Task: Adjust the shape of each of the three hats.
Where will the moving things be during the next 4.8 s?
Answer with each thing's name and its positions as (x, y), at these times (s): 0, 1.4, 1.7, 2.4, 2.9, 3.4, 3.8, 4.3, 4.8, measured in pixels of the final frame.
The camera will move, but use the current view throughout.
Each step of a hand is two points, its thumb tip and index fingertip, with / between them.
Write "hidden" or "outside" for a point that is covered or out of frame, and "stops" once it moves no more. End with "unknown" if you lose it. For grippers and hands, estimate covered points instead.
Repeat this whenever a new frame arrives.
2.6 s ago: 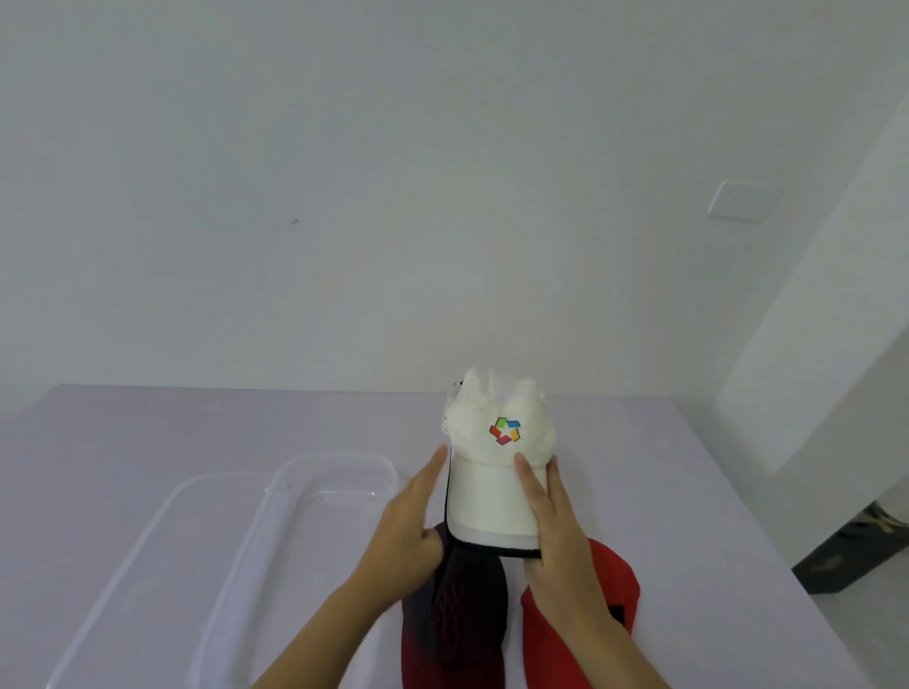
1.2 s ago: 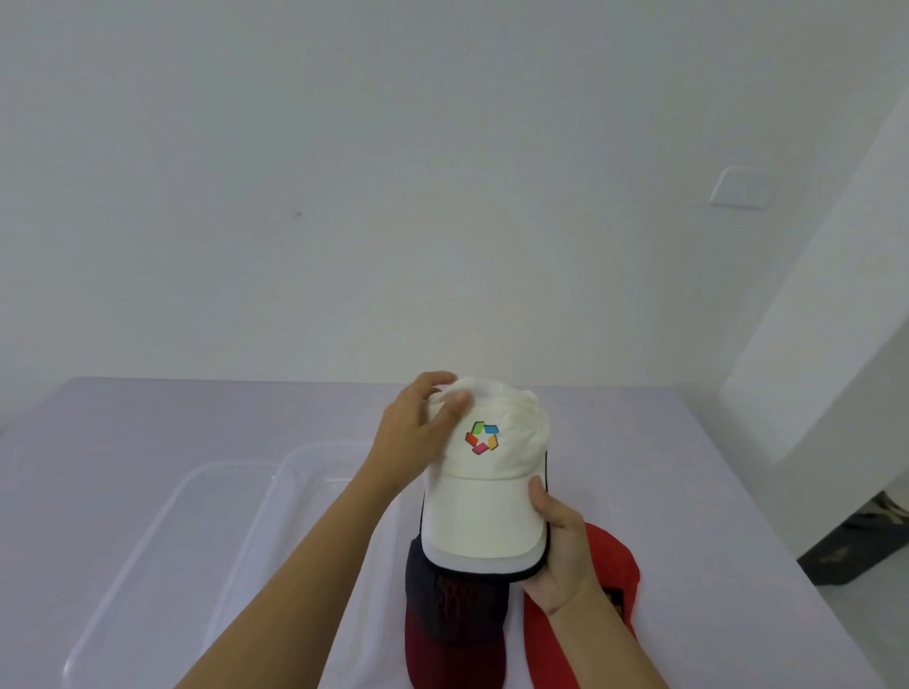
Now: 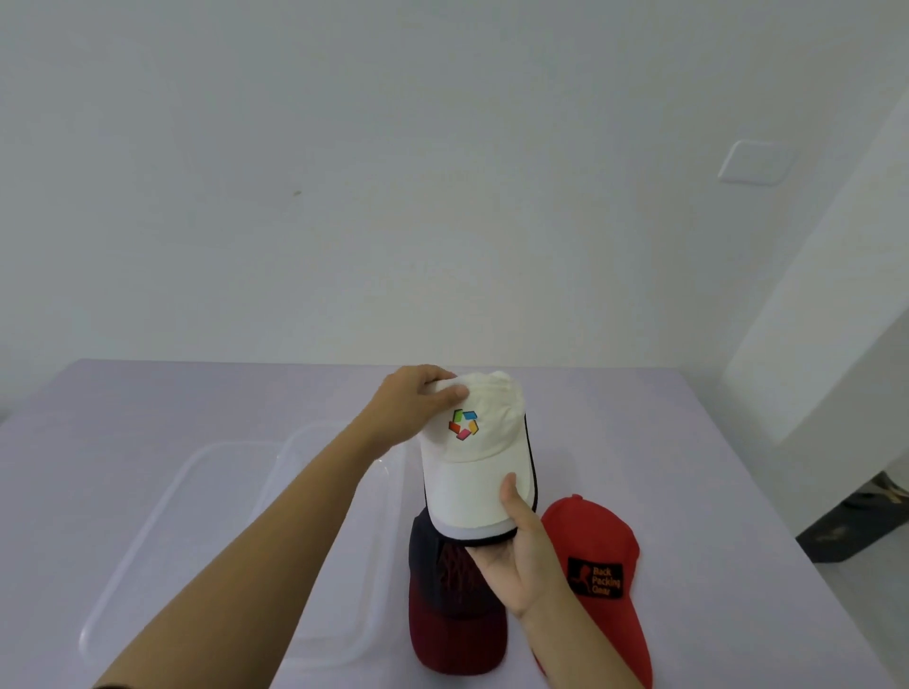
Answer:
white cap with colorful star logo: (476, 457) (488, 442) (489, 447) (457, 464) (449, 471) (458, 462) (472, 450) (467, 451) (487, 451)
left hand: (467, 386)/(463, 384) (488, 391)/(454, 413) (488, 379)/(447, 408) (472, 376)/(472, 389) (476, 385)/(471, 405) (452, 386)/(454, 406) (458, 394)/(446, 375) (450, 370)/(447, 384) (442, 429)/(457, 443)
right hand: (498, 474)/(477, 459) (484, 469)/(492, 455) (482, 472)/(488, 456) (502, 469)/(467, 458) (494, 471)/(462, 459) (510, 469)/(473, 454) (516, 461)/(483, 448) (513, 458)/(480, 446) (518, 464)/(495, 453)

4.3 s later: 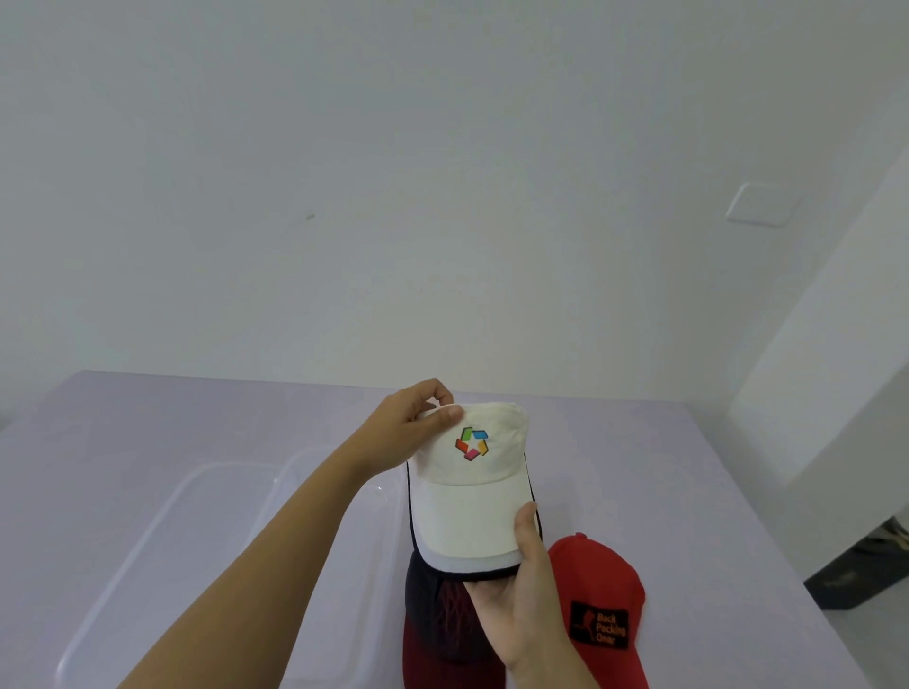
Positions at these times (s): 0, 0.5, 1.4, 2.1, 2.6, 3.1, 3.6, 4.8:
white cap with colorful star logo: (473, 487) (492, 487) (478, 452) (477, 471) stops
red cap with black patch: (599, 622) (599, 622) (599, 622) (599, 622) (599, 622) (599, 622) (599, 622) (602, 666)
left hand: (458, 403)/(454, 417) (447, 462)/(462, 476) (456, 457)/(459, 453) (445, 443)/(435, 430) (463, 429)/(466, 427) (466, 428)/(468, 429) (469, 422)/(462, 433) (561, 548)/(568, 579)
right hand: (520, 497)/(486, 482) (525, 503)/(500, 489) (497, 464)/(495, 471) (512, 463)/(523, 454) (488, 439)/(492, 432) (493, 426)/(487, 428) (490, 425)/(500, 441) (637, 556)/(637, 594)

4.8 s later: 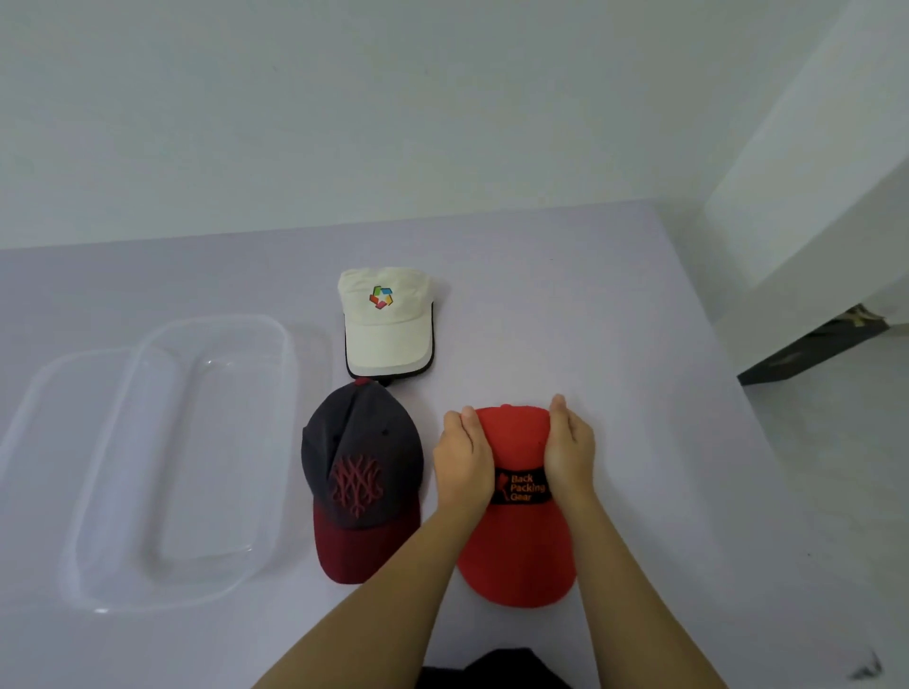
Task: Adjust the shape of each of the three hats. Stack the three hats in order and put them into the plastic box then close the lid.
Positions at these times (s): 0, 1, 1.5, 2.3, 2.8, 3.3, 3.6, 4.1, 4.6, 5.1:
navy cap with maroon brim: (362, 480) (379, 476) (379, 484) (308, 475) (186, 481) (196, 465) (229, 479) (202, 495) (201, 487) (201, 487)
red cap with black patch: (518, 497) (518, 480) (518, 480) (518, 480) (518, 480) (518, 480) (518, 480) (518, 480) (504, 482) (510, 480)
left hand: (465, 405)/(476, 433) (352, 421)/(302, 401) (338, 423)/(333, 438) (161, 372)/(234, 385) (40, 369)/(53, 433) (106, 378)/(108, 428) (143, 404)/(160, 427) (200, 397)/(181, 356) (487, 436)/(459, 395) (504, 417)/(511, 413)
right hand: (556, 398)/(550, 439) (404, 399)/(415, 370) (346, 430)/(354, 429) (288, 377)/(277, 403) (161, 385)/(146, 422) (248, 484)/(279, 454) (257, 485)/(280, 454) (271, 457)/(311, 432) (522, 457)/(569, 443) (481, 490)/(555, 447)

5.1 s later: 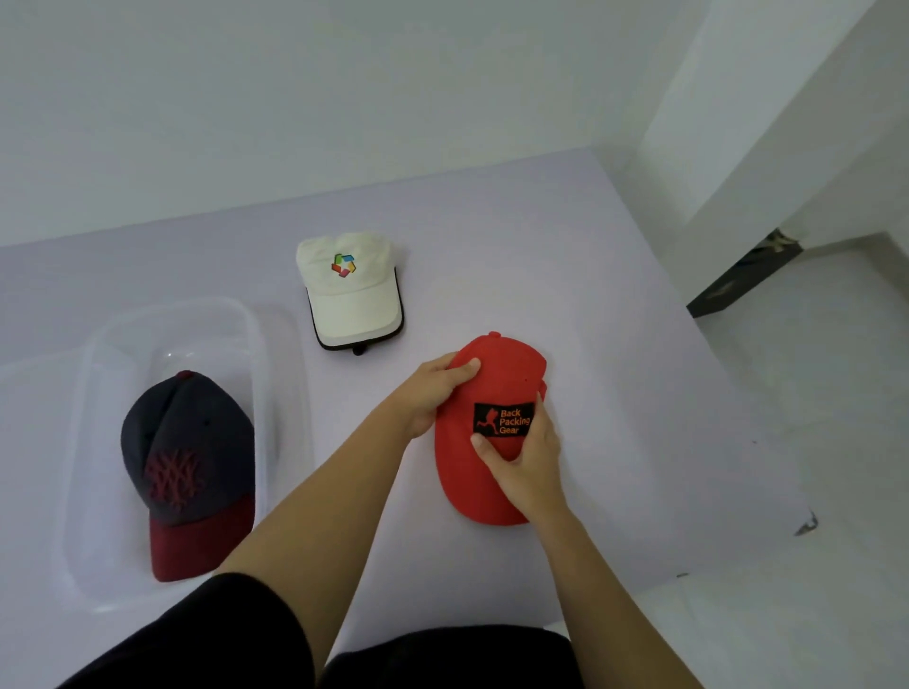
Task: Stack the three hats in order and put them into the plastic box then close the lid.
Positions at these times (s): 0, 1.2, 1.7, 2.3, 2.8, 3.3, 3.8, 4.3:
navy cap with maroon brim: (190, 473) (175, 479) (145, 496) (160, 481) (169, 477) (203, 491) stops
red cap with black patch: (491, 425) outside (98, 321) (199, 367) (183, 364) (227, 392) stops
left hand: (480, 362)/(485, 360) outside outside/(24, 260) (126, 374)/(155, 356) (131, 396)/(133, 343) (223, 272)/(209, 234) (338, 266)/(312, 249) (334, 257)/(323, 258)
right hand: (468, 431)/(529, 384) (120, 500)/(219, 375) (86, 539)/(141, 421) (98, 514)/(171, 382) (99, 504)/(188, 377) (262, 361)/(333, 295) (332, 345)/(398, 286) (338, 331)/(385, 282)

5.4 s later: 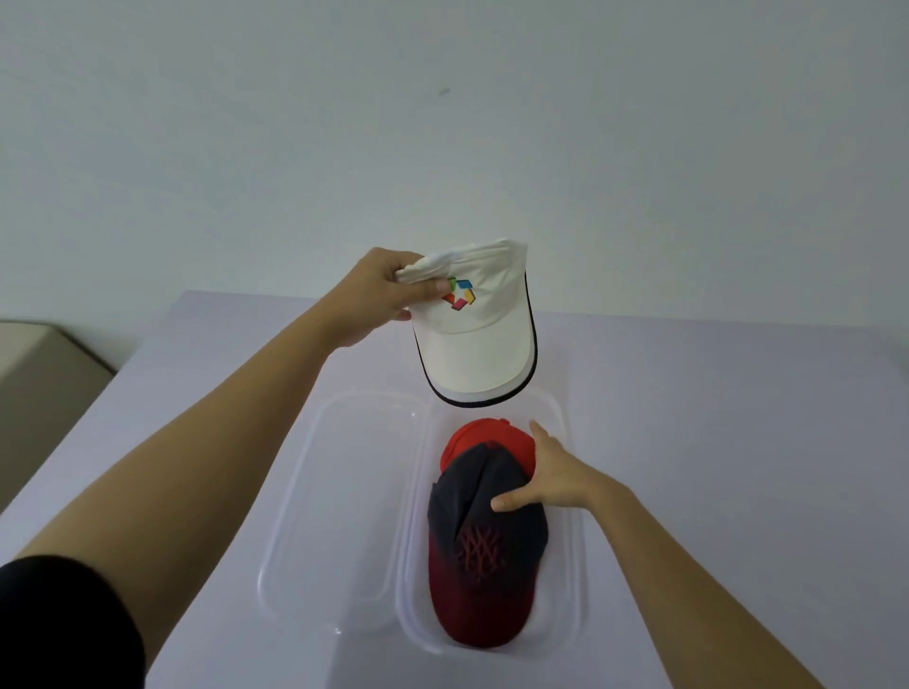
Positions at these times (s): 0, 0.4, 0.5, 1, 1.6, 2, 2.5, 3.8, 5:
white cap with colorful star logo: (473, 324) (490, 347) (506, 385) (506, 411) (497, 413) (496, 416) (494, 407) stops
red cap with black patch: (489, 436) (475, 447) (478, 449) (474, 455) (496, 452) (496, 452) (498, 445) (493, 435) (493, 435)
clear plastic lid: (341, 511) (341, 511) (341, 511) (341, 511) (341, 511) (341, 511) (341, 511) (341, 511) (329, 481)
left hand: (448, 287)/(450, 290) (471, 343)/(483, 331) (484, 375)/(497, 367) (484, 423)/(486, 429) (488, 423)/(485, 430) (476, 408)/(463, 420) (474, 442)/(476, 424) (465, 487)/(459, 459) (293, 481)/(249, 471)
right hand: (490, 509)/(524, 418) (481, 537)/(502, 416) (479, 542)/(502, 417) (476, 548)/(497, 422) (529, 416)/(528, 412) (524, 418)/(529, 418) (540, 457)/(549, 463) (515, 499)/(517, 459) (447, 545)/(479, 480)

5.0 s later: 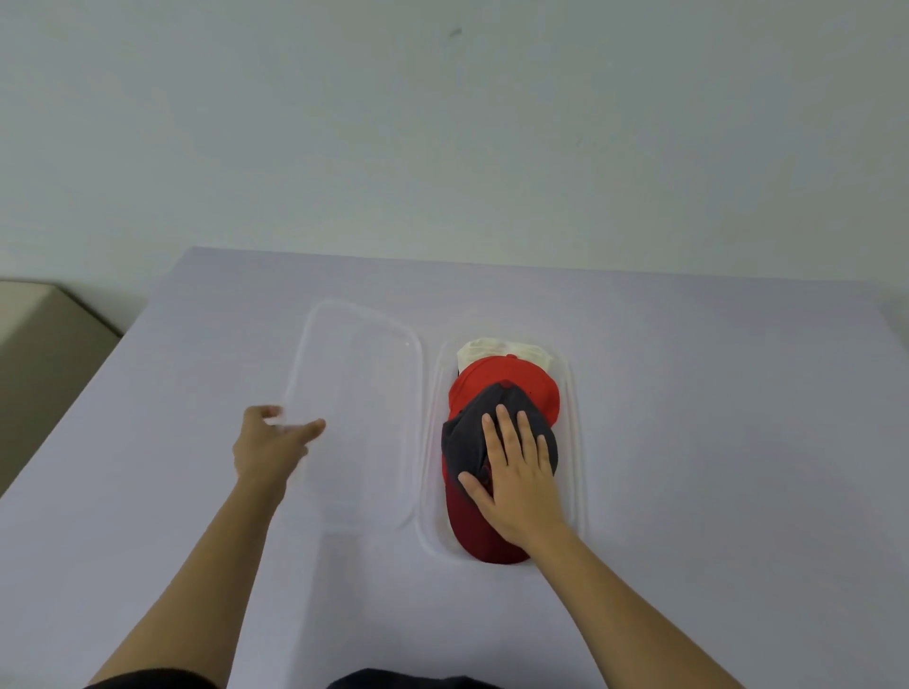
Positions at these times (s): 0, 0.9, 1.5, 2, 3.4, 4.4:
white cap with colorful star logo: (506, 349) (506, 349) (506, 349) (506, 349) (523, 303) (526, 239)
navy cap with maroon brim: (493, 469) (493, 469) (493, 469) (493, 469) (514, 414) (519, 321)
red cap with black patch: (504, 376) (504, 376) (504, 376) (504, 376) (519, 329) (523, 259)
clear plastic box: (503, 452) (503, 452) (503, 452) (503, 452) (516, 402) (521, 313)
clear plastic lid: (351, 419) (499, 437) (506, 444) (504, 441) (517, 384) (521, 296)
left hand: (319, 415)/(276, 408) (451, 443)/(422, 403) (461, 427)/(436, 390) (462, 426)/(439, 387) (452, 404)/(452, 417) (476, 317)/(453, 311)
right hand: (465, 470)/(492, 415) (543, 402)/(578, 381) (559, 421)/(586, 390) (557, 417)/(574, 383) (570, 417)/(590, 415) (554, 322)/(583, 313)

